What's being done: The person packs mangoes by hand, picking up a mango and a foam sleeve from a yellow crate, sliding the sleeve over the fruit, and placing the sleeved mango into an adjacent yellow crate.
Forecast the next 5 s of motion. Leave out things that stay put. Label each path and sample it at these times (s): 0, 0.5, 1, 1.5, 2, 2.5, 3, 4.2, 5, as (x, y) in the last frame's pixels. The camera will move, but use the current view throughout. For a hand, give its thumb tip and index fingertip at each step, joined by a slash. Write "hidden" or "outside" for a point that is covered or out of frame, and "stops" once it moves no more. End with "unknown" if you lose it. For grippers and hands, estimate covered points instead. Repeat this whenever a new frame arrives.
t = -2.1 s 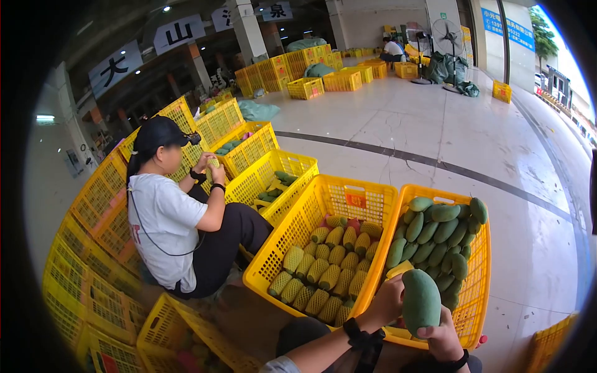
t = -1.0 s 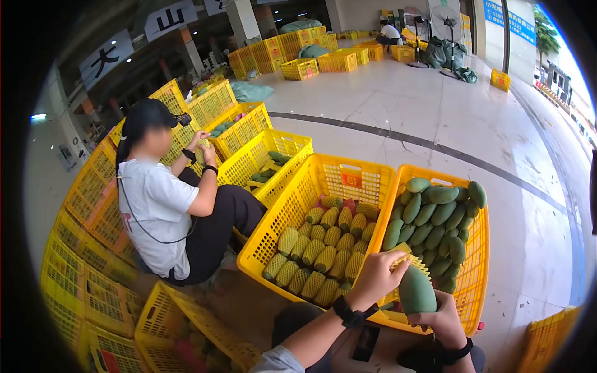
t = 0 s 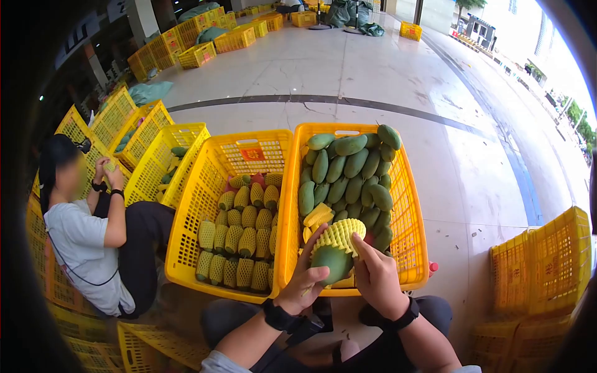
green mango: (335, 256) (338, 246) (337, 288) (151, 335) outside hidden hidden hidden hidden
yellow foam net sleeve: (340, 237) (337, 246) (337, 285) (152, 337) outside hidden hidden hidden hidden
yellow foam net sleeve: hidden hidden hidden hidden hidden hidden hidden (302, 234) (296, 214)
left hand: (327, 272)/(328, 228) (328, 279)/(319, 233) (285, 292)/(263, 236) (140, 353)/(153, 323) outside (121, 332)/(121, 325) (270, 238)/(275, 232) (299, 243)/(301, 238) (302, 238)/(300, 228)
right hand: (359, 260)/(359, 237) (346, 286)/(335, 262) (361, 249)/(321, 256) (400, 249)/(352, 251) (379, 235)/(354, 239) (394, 231)/(367, 235) (396, 198)/(394, 204) (313, 220)/(313, 216) (388, 259)/(393, 250)

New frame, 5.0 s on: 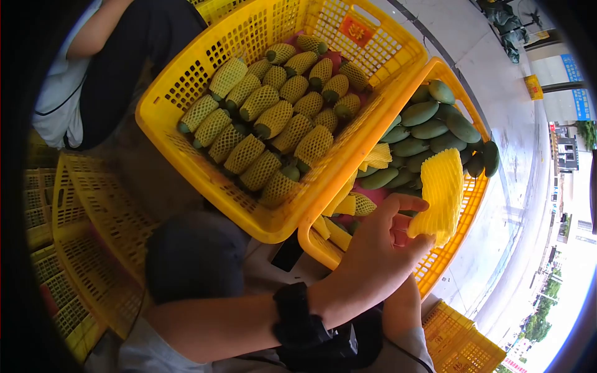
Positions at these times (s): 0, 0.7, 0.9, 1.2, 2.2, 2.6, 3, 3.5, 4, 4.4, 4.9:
green mango: hidden (485, 277) (420, 312) (365, 335) (465, 266) (462, 253) (455, 268) (429, 269) (436, 252) (444, 253) (449, 259)
yellow foam net sleeve: (438, 197) (439, 195) (463, 267) (429, 296) (448, 220) (429, 224) (425, 227) (454, 245) (424, 265) (441, 254) (451, 257)
left hand: (425, 242)/(421, 213) (438, 207)/(444, 193) (446, 275)/(461, 251) (421, 296)/(421, 284) (445, 237)/(439, 231) (447, 207)/(437, 207) (444, 215)/(431, 216) (444, 280)/(464, 278) (442, 226)/(433, 228) (455, 226)/(445, 225) (465, 226)/(449, 223)
right hand: (387, 245)/(396, 240) (497, 294)/(492, 248) (466, 303)/(442, 276) (387, 320)/(360, 306) (485, 272)/(462, 244) (485, 257)/(459, 232) (467, 277)/(448, 250) (429, 270)/(432, 253) (453, 257)/(445, 246) (459, 255)/(452, 249) (471, 267)/(464, 258)

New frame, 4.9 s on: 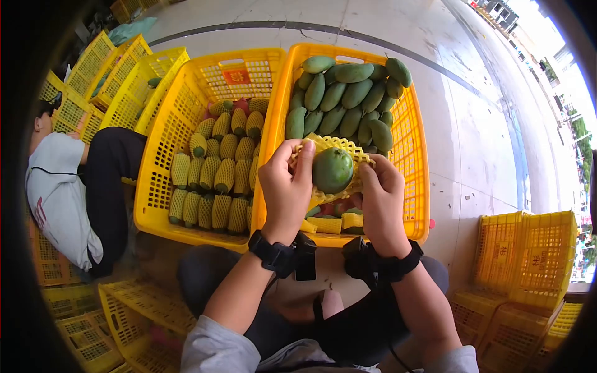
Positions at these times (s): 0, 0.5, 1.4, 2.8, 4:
green mango: (332, 170) (342, 159) (360, 179) (334, 155) (233, 164)
yellow foam net sleeve: (333, 167) (344, 161) (360, 176) (342, 171) (236, 169)
left hand: (308, 140)/(309, 148) (306, 155)/(318, 141) (293, 144)/(341, 141) (338, 180)/(321, 169) (203, 169)/(226, 142)
right hand: (367, 160)/(354, 159) (376, 154)/(367, 150) (389, 146)/(352, 143) (341, 172)/(348, 138) (394, 141)/(360, 144)

